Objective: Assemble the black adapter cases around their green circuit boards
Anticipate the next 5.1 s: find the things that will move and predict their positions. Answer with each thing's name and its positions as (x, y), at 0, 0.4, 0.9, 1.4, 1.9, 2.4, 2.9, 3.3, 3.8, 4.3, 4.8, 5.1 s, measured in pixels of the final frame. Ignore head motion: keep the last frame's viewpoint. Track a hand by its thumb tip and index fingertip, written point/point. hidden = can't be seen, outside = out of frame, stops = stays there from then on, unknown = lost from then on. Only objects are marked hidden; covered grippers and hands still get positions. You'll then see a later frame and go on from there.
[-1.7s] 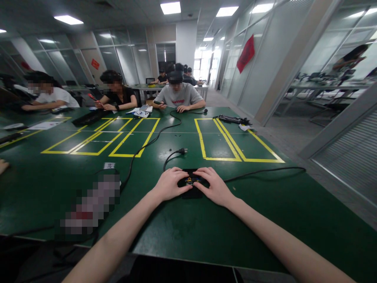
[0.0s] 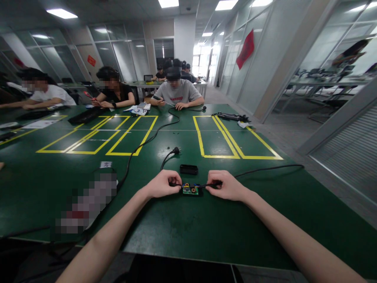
green circuit board with power cords: (191, 189) (191, 182) (192, 184) (192, 180) (192, 180) (191, 181) (191, 181) (191, 181) (191, 181) (191, 181) hidden hidden
black adapter case top cover: (189, 169) (189, 169) (189, 169) (189, 169) (190, 170) (189, 169) (191, 170) (191, 169) (192, 171) (191, 175) (192, 178) (191, 179)
black adapter case bottom shell: (193, 193) (193, 186) (192, 187) (192, 183) stops
left hand: (180, 188)/(180, 188) (181, 182)/(182, 182) (181, 181)/(182, 185) (183, 187)/(183, 183) (187, 182)/(183, 169) (180, 170)/(183, 167) (180, 169)/(184, 167) (181, 169)/(184, 167) (182, 168)/(183, 168) (182, 167)/(182, 168) (186, 182)/(187, 173) (186, 187)/(189, 175)
right hand: (207, 187)/(211, 190) (207, 181)/(204, 182) (202, 182)/(205, 188) (201, 178)/(201, 183) (201, 173)/(196, 174) (202, 173)/(198, 174) (203, 172)/(199, 174) (203, 172)/(199, 173) (204, 172)/(200, 174) (201, 178)/(199, 175) (199, 184)/(197, 180) (199, 185)/(196, 177)

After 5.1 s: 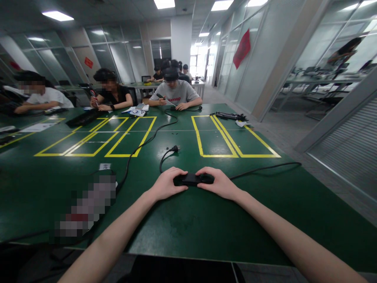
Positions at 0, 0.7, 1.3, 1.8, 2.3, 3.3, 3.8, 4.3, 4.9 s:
black adapter case top cover: (190, 178) (194, 182) (193, 182) (195, 182) (195, 183) (196, 183) (196, 186) (247, 131) (248, 152)
black adapter case bottom shell: (190, 184) (194, 187) (193, 186) (195, 187) (195, 188) (196, 188) (197, 190) (245, 135) (247, 155)
left hand: (186, 187)/(188, 175) (189, 189)/(190, 181) (191, 188)/(191, 180) (192, 188)/(192, 180) (193, 189)/(193, 178) (192, 189)/(193, 179) (193, 192)/(194, 183) (190, 186)/(195, 178) (190, 188)/(194, 183)
right hand: (199, 184)/(196, 177) (195, 190)/(193, 181) (195, 188)/(192, 181) (195, 188)/(194, 181) (197, 187)/(194, 183) (198, 188)/(193, 181) (197, 195)/(200, 188) (246, 135)/(252, 141) (245, 157)/(249, 154)

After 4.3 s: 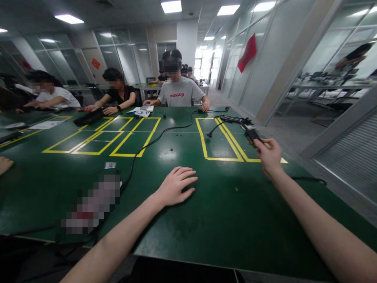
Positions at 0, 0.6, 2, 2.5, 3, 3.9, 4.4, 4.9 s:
green circuit board with power cords: hidden hidden (260, 158) (269, 154) (247, 156) (197, 189) (197, 187) (198, 191)
black adapter case top cover: (253, 135) (253, 156) (265, 152) hidden hidden (195, 177) (196, 175) (198, 171)
black adapter case bottom shell: (252, 139) (252, 159) (259, 161) (258, 158) (242, 158) (201, 199) (202, 205) (202, 205)
left hand: (194, 189)/(199, 180) (194, 190)/(198, 185) (194, 190)/(198, 186) (194, 191)/(198, 187) (195, 191)/(198, 188) (195, 199)/(198, 181) (197, 202)/(198, 175) (195, 192)/(198, 178)
right hand: (253, 140)/(259, 145) (250, 161)/(254, 158) (268, 153)/(272, 153) (264, 154)/(268, 149) (244, 159)/(244, 156) (201, 192)/(197, 187) (201, 191)/(196, 184) (202, 190)/(201, 178)

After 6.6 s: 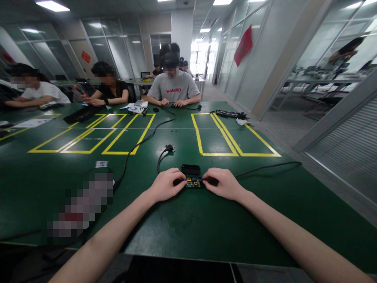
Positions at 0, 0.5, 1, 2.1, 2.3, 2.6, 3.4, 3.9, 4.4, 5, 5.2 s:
black adapter case top cover: (191, 168) (191, 168) (191, 168) (193, 176) (193, 180) (191, 180) (194, 182) (194, 182) (198, 186) (252, 138) (242, 147)
black adapter case bottom shell: (194, 186) (193, 185) (193, 186) (193, 186) (193, 186) (191, 185) (194, 187) (194, 187) (198, 191) (249, 141) (241, 151)
left hand: (185, 182)/(185, 183) (183, 180)/(181, 184) (181, 172)/(181, 172) (181, 178)/(182, 179) (180, 179)/(181, 179) (188, 187)/(186, 179) (192, 190)/(190, 184) (194, 189)/(192, 179) (194, 191)/(197, 182) (189, 189)/(193, 184) (189, 189)/(193, 185)
right hand: (205, 181)/(204, 183) (204, 181)/(203, 184) (204, 172)/(201, 173) (203, 178)/(196, 175) (205, 184)/(196, 178) (201, 186)/(197, 180) (196, 189)/(193, 183) (196, 187)/(192, 181) (200, 196)/(202, 186) (248, 142)/(257, 147) (241, 150)/(248, 152)

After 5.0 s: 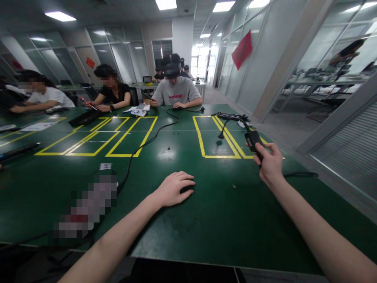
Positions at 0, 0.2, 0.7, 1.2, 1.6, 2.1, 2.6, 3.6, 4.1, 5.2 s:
green circuit board with power cords: hidden hidden hidden hidden (252, 156) (257, 155) (253, 154) (260, 154) hidden (197, 191)
black adapter case top cover: (254, 140) (245, 149) (249, 152) (251, 150) (260, 149) (260, 148) (260, 148) (260, 148) hidden (189, 173)
black adapter case bottom shell: (251, 143) (243, 153) (248, 155) (249, 154) (251, 158) (254, 159) (251, 158) (248, 158) hidden (191, 204)
left hand: (192, 191)/(196, 186) (192, 191)/(196, 187) (192, 192)/(196, 188) (192, 192)/(196, 188) (192, 192)/(196, 188) (192, 192)/(195, 188) (192, 192)/(196, 188) (192, 192)/(196, 188) (192, 192)/(196, 188) (196, 207)/(198, 180)
right hand: (251, 144)/(259, 148) (243, 152)/(251, 154) (244, 155)/(250, 155) (250, 152)/(254, 151) (254, 154)/(262, 150) (248, 154)/(251, 154) (246, 155)/(249, 153) (251, 155)/(254, 152) unknown

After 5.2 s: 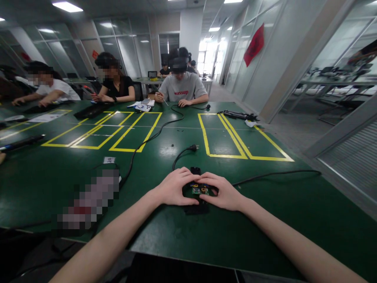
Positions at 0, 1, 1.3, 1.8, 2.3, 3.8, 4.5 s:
green circuit board with power cords: (200, 189) (195, 185) (193, 182) (192, 182) (190, 192) (193, 187) (193, 187)
left hand: (198, 205)/(202, 179) (197, 200)/(202, 176) (194, 192)/(194, 179) (182, 179)/(185, 177) (179, 191)/(178, 190) (184, 175)/(186, 168) (186, 179)/(190, 171)
right hand: (200, 195)/(194, 184) (199, 191)/(201, 186) (199, 188)/(200, 181) (205, 180)/(203, 180) (202, 190)/(203, 194) (203, 179)/(203, 180) (204, 177)/(199, 173)

